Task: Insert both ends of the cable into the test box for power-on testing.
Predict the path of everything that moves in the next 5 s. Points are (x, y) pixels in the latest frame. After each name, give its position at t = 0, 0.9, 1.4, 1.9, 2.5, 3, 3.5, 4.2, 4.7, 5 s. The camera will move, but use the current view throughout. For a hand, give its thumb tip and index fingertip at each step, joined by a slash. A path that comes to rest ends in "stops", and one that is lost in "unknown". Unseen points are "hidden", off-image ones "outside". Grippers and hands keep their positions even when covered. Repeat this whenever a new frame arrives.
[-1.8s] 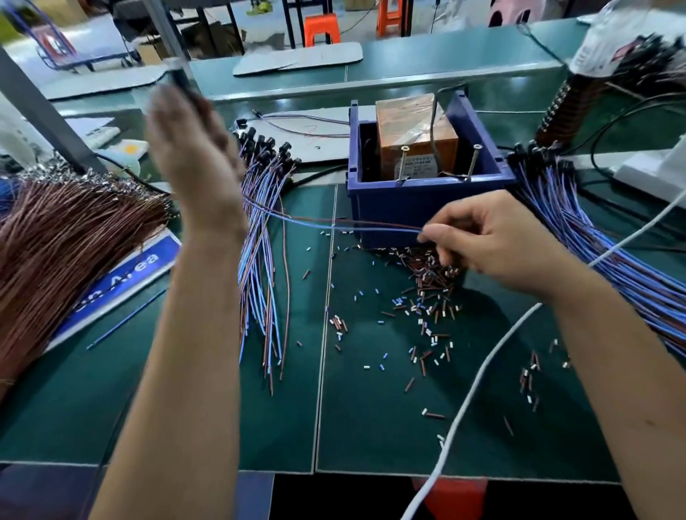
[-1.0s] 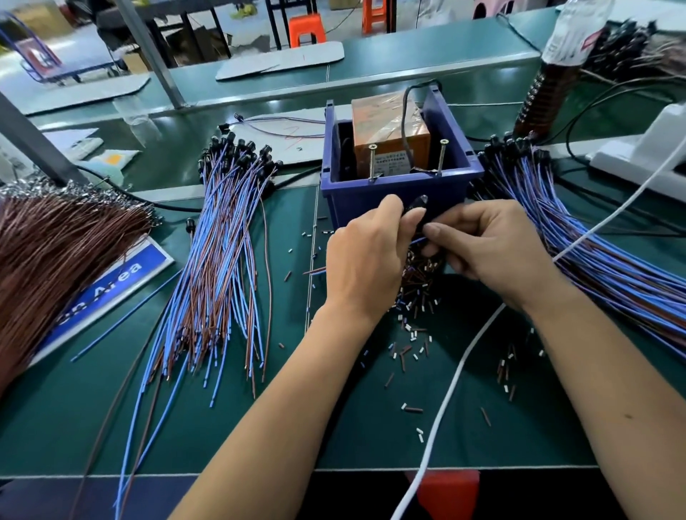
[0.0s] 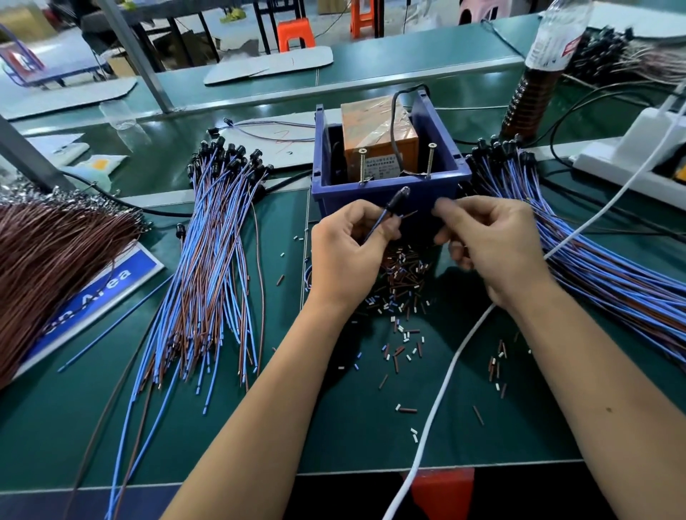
blue and brown cable with black indicator lamp: (384, 214) (386, 204) (399, 212) (387, 213) (379, 196) (332, 193) (335, 188) (353, 185) outside (662, 251)
left hand: (392, 221)/(391, 230) (393, 213)/(396, 218) (406, 221)/(411, 227) (391, 213)/(393, 227) (376, 198)/(376, 210) (335, 189)/(349, 192) (339, 183)/(349, 183) (357, 184)/(367, 186) unknown
right hand: (444, 199)/(439, 216) (410, 215)/(411, 208) (418, 208)/(421, 213) (453, 189)/(462, 187) (437, 195)/(428, 206) (447, 183)/(442, 182) (449, 179)/(439, 177) (466, 178)/(459, 170) outside outside

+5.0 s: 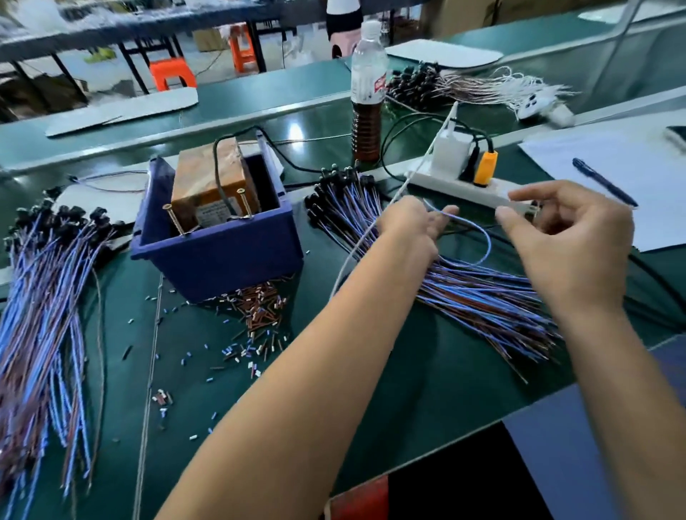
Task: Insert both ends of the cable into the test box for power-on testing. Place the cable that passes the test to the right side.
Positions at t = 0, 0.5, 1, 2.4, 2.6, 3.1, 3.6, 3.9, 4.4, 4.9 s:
blue and brown cable with black indicator lamp: (462, 247) (379, 214) (389, 236) hidden hidden hidden hidden hidden hidden hidden
blue and brown cable with black indicator lamp: hidden hidden hidden hidden (5, 226) (92, 268) (238, 278) (251, 241) (251, 249) (231, 250)
right hand: (502, 204)/(510, 201) (388, 224)/(393, 214) (401, 263)/(428, 270) (106, 343)/(120, 334) (74, 317)/(76, 323) (172, 279)/(176, 298) (250, 262)/(252, 268) (256, 254)/(255, 260) (262, 254)/(259, 252) (283, 234)/(285, 245)

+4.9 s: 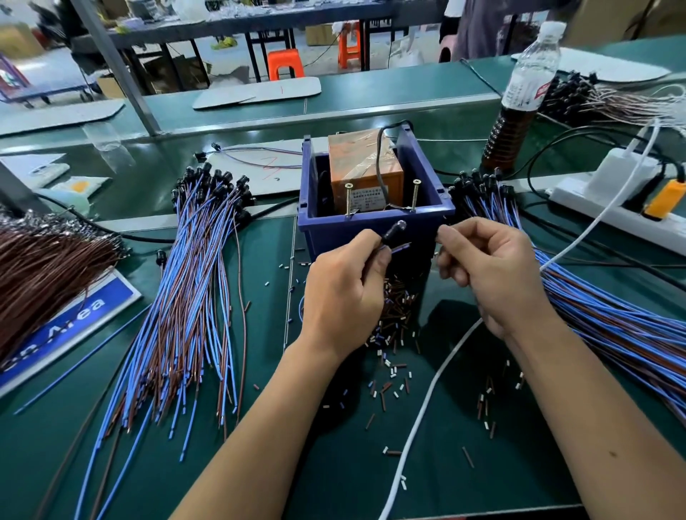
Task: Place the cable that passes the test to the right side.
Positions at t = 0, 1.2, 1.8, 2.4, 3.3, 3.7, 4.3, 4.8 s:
blue and brown cable with black indicator lamp: (388, 238) (376, 230) (389, 324) (390, 329) (407, 327) (599, 359) (559, 254) (540, 247)
left hand: (382, 246)/(368, 268) (372, 237)/(375, 262) (329, 218)/(335, 221) (328, 226)/(338, 231) (335, 208)/(347, 214) (593, 252)/(629, 274) (543, 201)/(572, 211) (476, 184)/(483, 198)
right hand: (435, 232)/(438, 243) (400, 240)/(399, 241) (435, 207)/(425, 199) (434, 210)/(423, 202) (464, 214)/(452, 204) outside (580, 247)/(595, 225) (586, 257)/(599, 278)

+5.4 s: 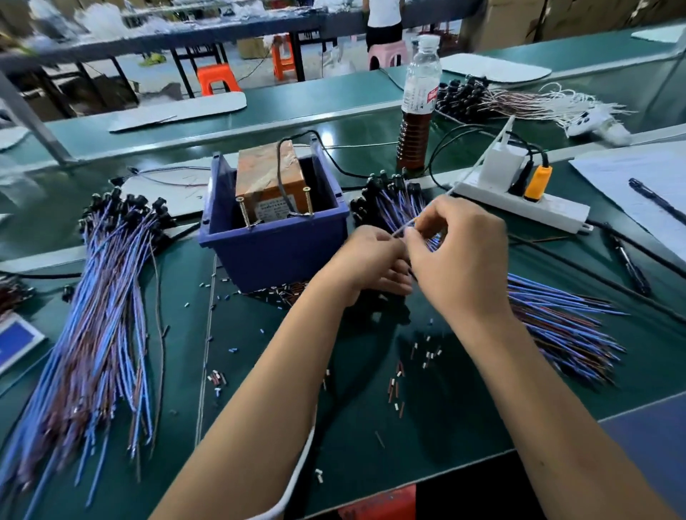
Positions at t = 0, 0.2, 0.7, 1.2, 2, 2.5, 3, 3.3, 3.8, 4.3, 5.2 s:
blue and brown cable with black indicator lamp: hidden hidden hidden hidden (143, 243) (128, 230) (183, 307) (287, 354) (286, 358) (269, 354) (266, 358)
left hand: (401, 252)/(408, 262) (340, 299)/(363, 295) (141, 283)/(149, 274) (149, 266)/(143, 259) (73, 156)/(82, 178) unknown
right hand: (411, 229)/(420, 237) (310, 245)/(320, 250) (168, 297)/(168, 299) (173, 307)/(180, 309) (141, 231)/(152, 267) (182, 241)/(178, 262) (308, 259)/(314, 269) (309, 263)/(311, 276) (311, 243)/(316, 263) (335, 224)/(330, 243) (315, 234)/(317, 249)

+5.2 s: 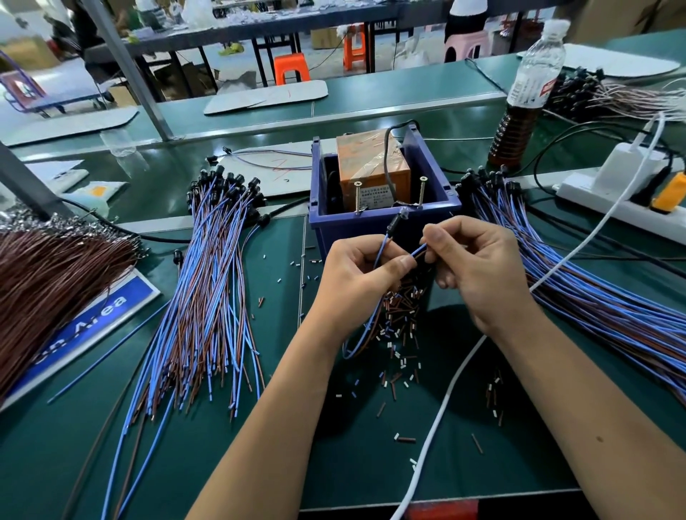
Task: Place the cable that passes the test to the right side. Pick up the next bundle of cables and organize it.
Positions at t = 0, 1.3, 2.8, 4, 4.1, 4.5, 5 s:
blue and brown cable with black indicator lamp: (362, 341) (384, 316) (388, 320) (538, 252) (547, 248) (532, 231) (552, 257)
left hand: (410, 259)/(409, 272) (345, 221)/(348, 217) (339, 226)/(347, 226) unknown
right hand: (427, 224)/(425, 240) (450, 207)/(446, 211) (440, 200)/(431, 196) (672, 200)/(660, 182) (575, 218)/(571, 204) (563, 228)/(568, 242) (594, 274)/(601, 273)

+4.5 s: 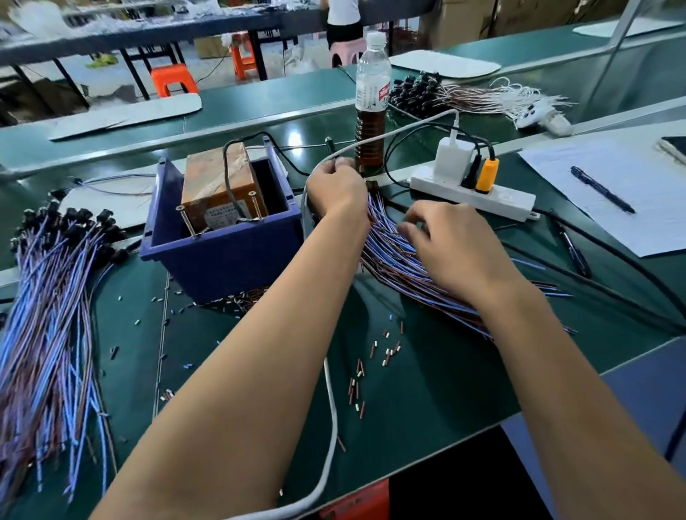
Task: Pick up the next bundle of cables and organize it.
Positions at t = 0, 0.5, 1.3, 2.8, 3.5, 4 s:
blue and brown cable with black indicator lamp: (386, 225) (403, 246) hidden hidden hidden hidden
blue and brown cable with black indicator lamp: hidden hidden hidden (50, 257) (270, 240) (263, 251)
left hand: (339, 166)/(354, 166) (363, 213)/(359, 210) (158, 321)/(167, 328) outside (261, 254)/(263, 250) (253, 260)/(248, 276)
right hand: (397, 221)/(406, 232) (433, 256)/(440, 254) (173, 292)/(177, 298) (115, 282)/(101, 290) (262, 266)/(255, 276) (279, 260)/(275, 260)

